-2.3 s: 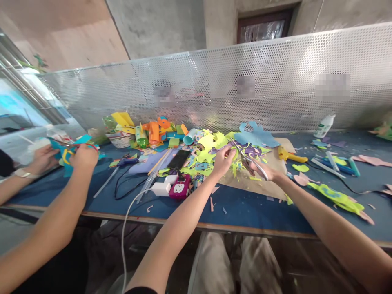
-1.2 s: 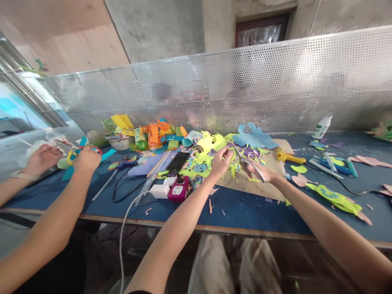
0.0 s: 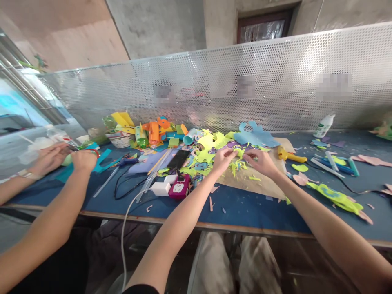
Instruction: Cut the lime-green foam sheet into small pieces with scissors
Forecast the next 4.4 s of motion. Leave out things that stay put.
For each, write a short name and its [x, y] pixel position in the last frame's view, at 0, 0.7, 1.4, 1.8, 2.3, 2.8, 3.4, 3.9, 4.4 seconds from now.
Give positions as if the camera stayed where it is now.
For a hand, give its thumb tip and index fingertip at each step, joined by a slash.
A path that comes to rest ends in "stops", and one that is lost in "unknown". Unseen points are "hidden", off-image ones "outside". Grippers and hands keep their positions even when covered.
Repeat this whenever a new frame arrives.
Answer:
lime-green foam sheet: [209, 141] [209, 141] [212, 139] [219, 138] [212, 136] [234, 149] [237, 151] [237, 148] [230, 143]
left hand: [238, 152]/[237, 153] [239, 158]/[239, 155] [217, 144]/[209, 139] [218, 148]/[209, 146] [211, 138]/[217, 144] [236, 150]/[234, 154] [235, 154]/[235, 145] [244, 154]/[240, 150] [236, 148]/[236, 154]

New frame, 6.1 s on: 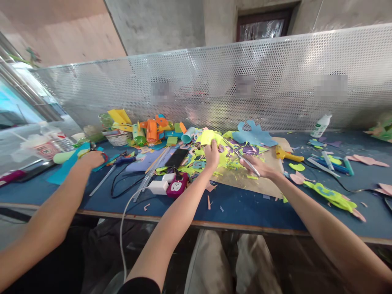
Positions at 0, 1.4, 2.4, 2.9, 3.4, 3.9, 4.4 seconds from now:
lime-green foam sheet: hidden [228, 136] [226, 138] [227, 138] [218, 139] [222, 137] [224, 137]

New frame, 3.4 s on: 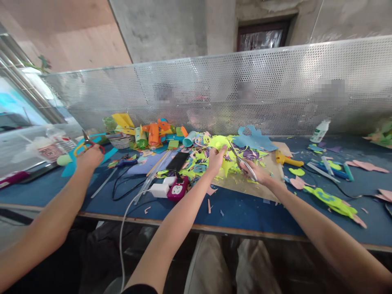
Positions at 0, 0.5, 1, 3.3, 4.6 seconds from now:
left hand: [227, 146]/[221, 156] [230, 147]/[220, 154] [230, 149]/[220, 155] [232, 154]/[230, 154] [233, 156]/[231, 152]

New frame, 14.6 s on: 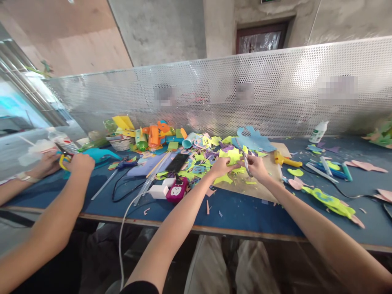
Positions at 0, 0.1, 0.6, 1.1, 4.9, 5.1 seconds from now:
lime-green foam sheet: [232, 156] [231, 156] [233, 157] [233, 157] [221, 146] [223, 146]
left hand: [241, 167]/[226, 168] [240, 167]/[226, 167] [242, 170]/[228, 168] [239, 166]/[227, 167] [223, 145]/[220, 146] [225, 146]/[224, 145]
right hand: [238, 162]/[241, 162] [238, 162]/[240, 163] [241, 159]/[242, 162] [242, 158]/[242, 160] [233, 164]/[237, 173] [234, 163]/[237, 172]

